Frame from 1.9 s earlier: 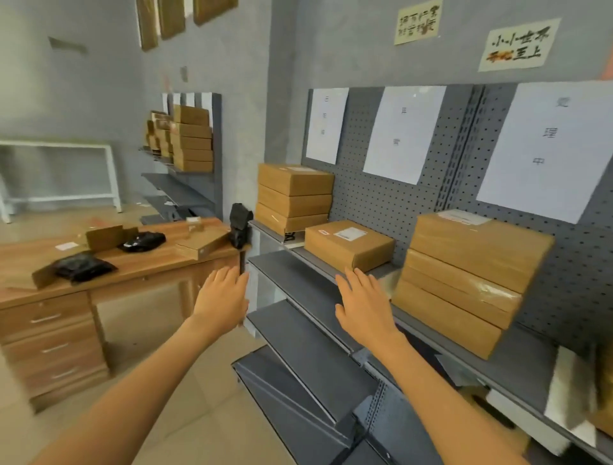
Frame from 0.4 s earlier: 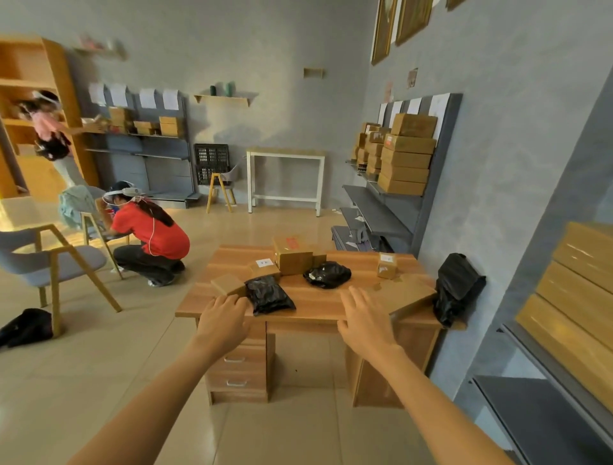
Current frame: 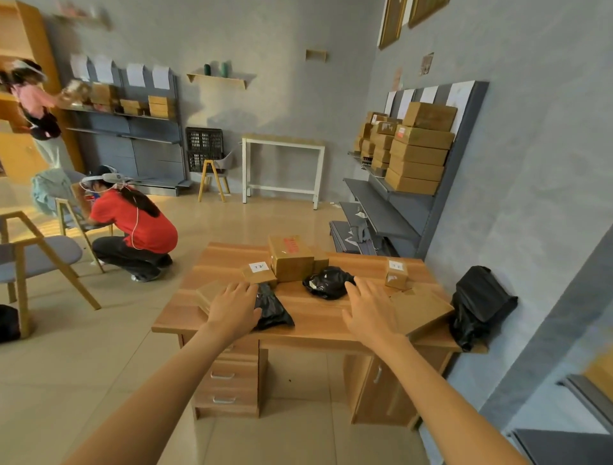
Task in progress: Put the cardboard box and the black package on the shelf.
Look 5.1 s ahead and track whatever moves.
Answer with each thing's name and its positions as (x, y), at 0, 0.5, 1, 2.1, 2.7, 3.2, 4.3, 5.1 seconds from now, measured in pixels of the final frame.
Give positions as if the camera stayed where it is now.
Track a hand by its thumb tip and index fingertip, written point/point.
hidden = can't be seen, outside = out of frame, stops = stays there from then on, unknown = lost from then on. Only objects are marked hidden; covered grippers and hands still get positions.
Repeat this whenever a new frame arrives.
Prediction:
cardboard box with red print and shipping label: (290, 257) (290, 257) (290, 257) (291, 253) (299, 231) (304, 220) (343, 184) (399, 210)
left hand: (260, 304)/(257, 284) (256, 262)/(253, 250) (266, 255)/(263, 247) (281, 229)/(279, 236) (291, 198)/(282, 200) (299, 202)/(294, 187) (316, 168)/(314, 181) (361, 186)/(374, 195)
right hand: (342, 303)/(345, 276) (321, 260)/(327, 241) (316, 251)/(319, 240) (309, 234)/(312, 232) (316, 205)/(317, 218) (319, 185)/(325, 198) (359, 170)/(355, 178) (403, 202)/(405, 208)

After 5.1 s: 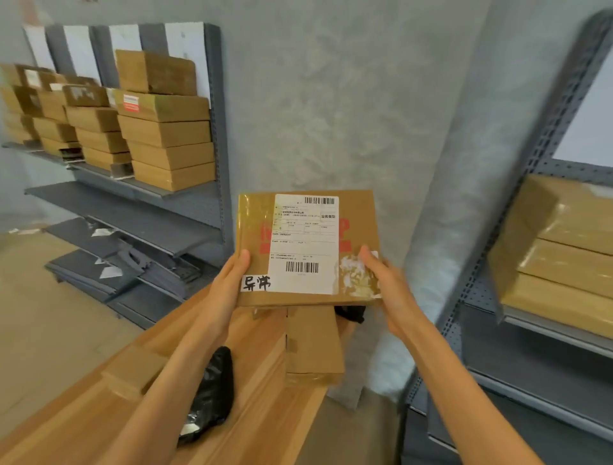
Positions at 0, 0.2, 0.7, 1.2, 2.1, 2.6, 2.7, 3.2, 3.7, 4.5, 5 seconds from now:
cardboard box with red print and shipping label: (306, 248) (389, 254) outside outside outside outside outside outside outside outside outside
left hand: (251, 249)/(265, 248) (334, 247)/(337, 249) (608, 307)/(605, 308) outside outside outside outside outside outside outside (497, 428)/(477, 383)
right hand: (357, 249)/(346, 251) (448, 263)/(429, 265) outside outside outside outside outside outside outside outside outside

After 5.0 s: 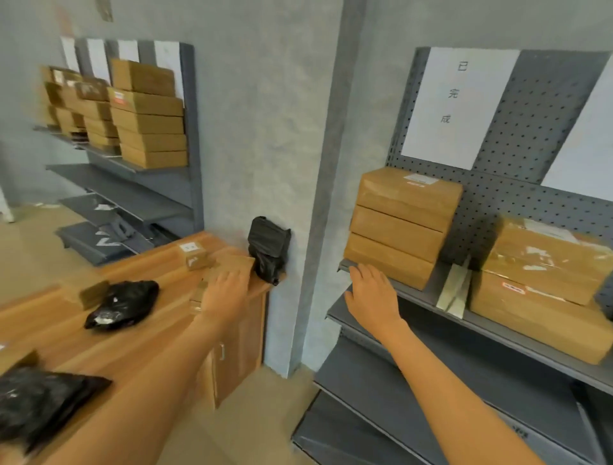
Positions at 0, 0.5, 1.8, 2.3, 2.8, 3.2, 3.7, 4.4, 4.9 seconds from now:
small cardboard box with red-bordered sticker: (86, 290) (86, 290) (86, 290) (84, 285) (74, 283) (62, 275) (54, 273) (133, 248) (222, 243)
left hand: (245, 290)/(246, 268) (128, 304)/(124, 287) (16, 305)/(7, 299) (11, 310)/(8, 304) (10, 297)/(5, 290) (24, 263)/(10, 266) (12, 251)/(24, 265) (91, 239)/(89, 242) (166, 247)/(172, 240)
right hand: (349, 286)/(353, 264) (240, 278)/(241, 260) (86, 273)/(92, 260) (68, 294)/(79, 276) (69, 265)/(75, 268) (75, 245)/(69, 257) (64, 245)/(61, 263) (137, 233)/(131, 240) (223, 229)/(220, 244)

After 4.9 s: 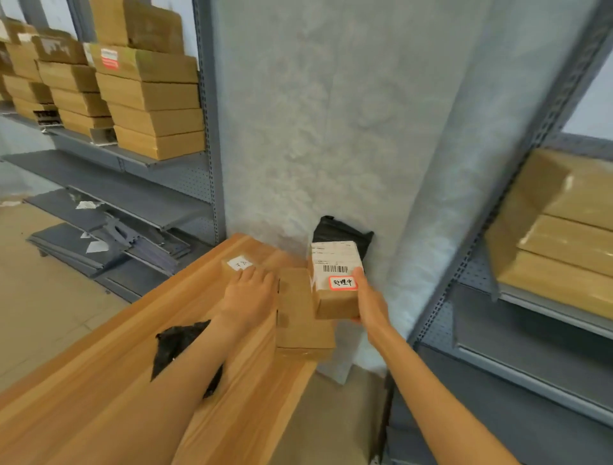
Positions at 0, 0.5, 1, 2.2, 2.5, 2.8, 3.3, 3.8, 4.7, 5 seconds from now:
small cardboard box with red-bordered sticker: (336, 279) outside outside hidden hidden outside outside outside outside outside
left hand: (262, 298)/(265, 284) (475, 366)/(472, 341) outside outside outside outside outside outside outside outside
right hand: (356, 267)/(345, 286) outside outside unknown

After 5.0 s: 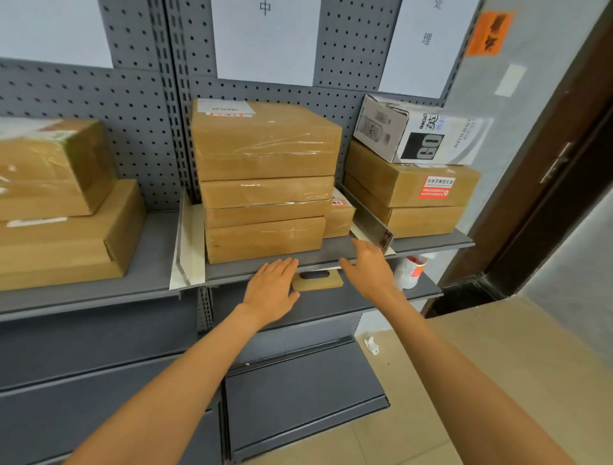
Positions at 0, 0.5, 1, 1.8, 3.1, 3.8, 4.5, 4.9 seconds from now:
left hand: (299, 288)/(296, 254) (112, 436)/(102, 390) unknown
right hand: (342, 257)/(352, 241) (277, 376)/(272, 334) outside unknown

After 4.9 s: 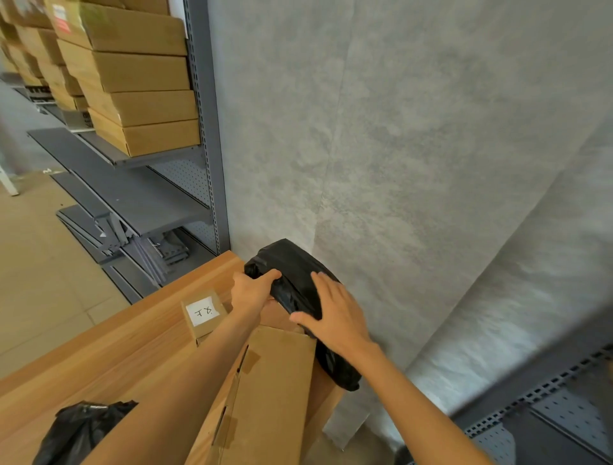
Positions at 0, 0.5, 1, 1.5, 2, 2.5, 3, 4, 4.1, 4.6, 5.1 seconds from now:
black package with white shipping label: (293, 280) (309, 279) (319, 294) (361, 311) (427, 394) outside hidden hidden hidden hidden hidden
left hand: (279, 271)/(261, 274) (284, 261)/(265, 263) (270, 298)/(266, 282) (290, 313)/(295, 292) (339, 382)/(342, 340) outside unknown
right hand: (290, 311)/(313, 269) (315, 296)/(330, 277) (340, 290)/(335, 297) (384, 315)/(378, 321) (463, 413)/(447, 412) outside unknown

